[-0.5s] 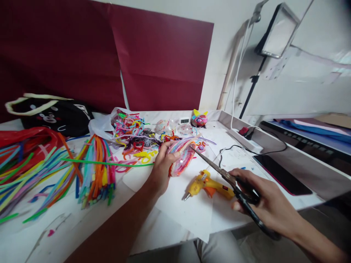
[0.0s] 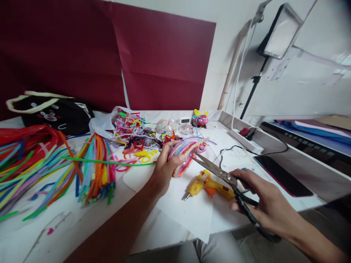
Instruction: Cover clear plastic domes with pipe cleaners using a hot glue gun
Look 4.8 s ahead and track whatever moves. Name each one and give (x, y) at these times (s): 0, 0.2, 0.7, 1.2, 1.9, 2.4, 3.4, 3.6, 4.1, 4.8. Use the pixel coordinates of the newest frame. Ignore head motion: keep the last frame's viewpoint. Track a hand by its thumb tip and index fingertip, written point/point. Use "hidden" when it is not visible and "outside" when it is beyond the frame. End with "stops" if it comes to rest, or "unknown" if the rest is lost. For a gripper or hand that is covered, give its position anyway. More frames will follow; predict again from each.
plastic dome covered in colorful pipe cleaners: (184, 156) (184, 157) (187, 157) (190, 161) (193, 168) (189, 165) (186, 163) (186, 163) (182, 157) (182, 153)
black-handled scissors: (236, 186) (235, 185) (240, 185) (241, 182) (240, 179) (233, 174) (233, 179) (237, 173) (241, 158) (248, 160)
left hand: (183, 155)/(180, 144) (184, 156)/(181, 145) (189, 160)/(187, 147) (193, 160)/(190, 149) (196, 159)/(195, 154) (190, 154)/(190, 152) (187, 157)/(185, 151) (184, 155)/(185, 150) (172, 145)/(183, 144) (188, 157)/(180, 143)
right hand: (233, 199)/(230, 176) (233, 198)/(231, 176) (237, 197)/(233, 176) (241, 194)/(235, 173) (240, 187)/(236, 173) (233, 179)/(227, 167) (224, 190)/(218, 176) (227, 180)/(222, 171) (239, 159)/(241, 151) (217, 191)/(216, 187)

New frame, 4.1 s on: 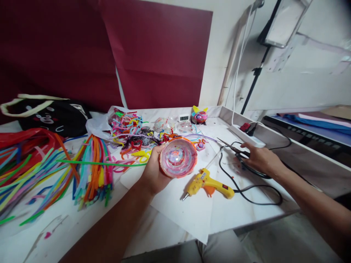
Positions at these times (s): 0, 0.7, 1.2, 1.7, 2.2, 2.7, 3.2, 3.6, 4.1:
plastic dome covered in colorful pipe cleaners: (178, 157) (179, 153) (186, 159) (190, 157) (190, 156) (195, 150) (189, 152) (187, 151) (185, 152)
black-handled scissors: (241, 155) (247, 158) stops
left hand: (168, 145)/(179, 143) (184, 157)/(176, 143) (191, 172)/(185, 143) (190, 163)/(175, 136) (172, 144)/(181, 143) (193, 180)/(182, 135) (192, 176)/(181, 137) (190, 169)/(180, 137) (191, 164)/(182, 140)
right hand: (239, 156)/(241, 148) (217, 190)/(215, 186) (212, 177)/(208, 169) (205, 152)/(204, 156) (206, 149)/(206, 153) (207, 136)/(206, 137) (201, 137)/(196, 137) (201, 134)/(196, 140) (196, 139)/(194, 144)

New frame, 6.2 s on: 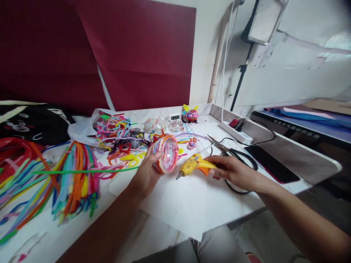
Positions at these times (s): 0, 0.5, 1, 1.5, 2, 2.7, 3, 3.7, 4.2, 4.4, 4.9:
black-handled scissors: (230, 153) (228, 153) (230, 151) (220, 150) stops
yellow hot glue gun: (196, 164) (195, 180) (195, 180) (195, 179) (191, 182) (208, 137) (218, 148) (217, 162) (216, 163) (216, 166) (216, 168)
left hand: (160, 151)/(160, 139) (162, 151)/(161, 138) (163, 151)/(161, 140) (164, 152)/(162, 140) (158, 148)/(157, 137) (162, 152)/(161, 141) (166, 154)/(165, 141) (170, 158)/(168, 142) stops
right hand: (208, 171)/(201, 165) (230, 159)/(229, 152) (233, 156)/(235, 150) (209, 187)/(209, 182) (210, 189)/(204, 185) (214, 153)/(217, 143) (208, 164)/(210, 160) (209, 176)/(207, 169) (210, 177)/(207, 172) (211, 178)/(207, 174) (212, 180)/(210, 172)

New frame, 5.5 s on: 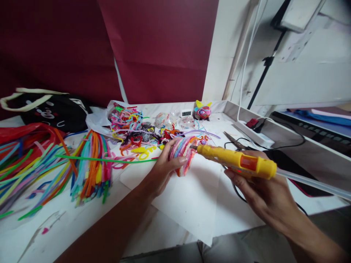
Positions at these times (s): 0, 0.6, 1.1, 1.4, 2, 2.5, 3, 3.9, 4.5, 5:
plastic dome covered in colorful pipe cleaners: (183, 155) (183, 155) (183, 155) (183, 155) (182, 153) (177, 149) (181, 150) (183, 152) stops
yellow hot glue gun: (240, 161) (239, 169) (239, 170) (241, 165) (249, 151) (222, 176) (212, 182) stops
left hand: (187, 157)/(182, 140) (188, 157)/(183, 140) (187, 157)/(182, 140) (188, 158)/(183, 140) (187, 162)/(181, 139) (181, 156)/(175, 135) (189, 163)/(180, 138) (191, 166)/(179, 138) (192, 166)/(180, 138) (192, 169)/(182, 140)
right hand: (231, 175)/(229, 171) (230, 181)/(228, 172) (231, 182)/(228, 174) (234, 178)/(232, 171) (236, 166)/(233, 160) (221, 187)/(221, 184) (198, 162)/(197, 160) (191, 160)/(195, 165) (194, 157)/(196, 163) (196, 159)/(197, 158)

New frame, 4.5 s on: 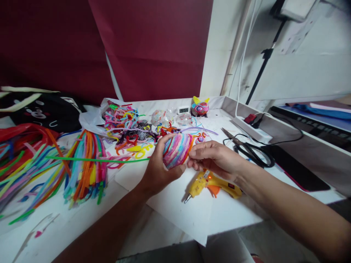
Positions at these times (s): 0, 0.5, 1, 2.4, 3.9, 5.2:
plastic dome covered in colorful pipe cleaners: (178, 151) (179, 152) (180, 151) (181, 156) (182, 157) (184, 153)
left hand: (187, 165)/(175, 137) (187, 167)/(178, 138) (188, 166)/(178, 137) (185, 165)/(179, 143) stops
right hand: (188, 156)/(191, 162) (191, 158)/(192, 157) (190, 156)/(196, 158) (193, 165)/(195, 166) (193, 172)/(191, 170) (195, 167)/(189, 167)

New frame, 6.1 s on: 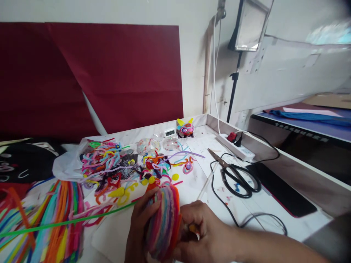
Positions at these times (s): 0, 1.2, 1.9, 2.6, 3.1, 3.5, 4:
plastic dome covered in colorful pipe cleaners: (163, 222) (163, 220) (162, 218) (155, 213) stops
left hand: (162, 228)/(157, 205) (172, 236)/(158, 205) (168, 238)/(156, 201) (162, 229)/(150, 195) stops
right hand: outside/(178, 258) outside/(176, 253) (171, 248)/(176, 252) (174, 204)/(182, 207) (176, 196)/(181, 201) (179, 192)/(176, 196) (181, 183)/(189, 197)

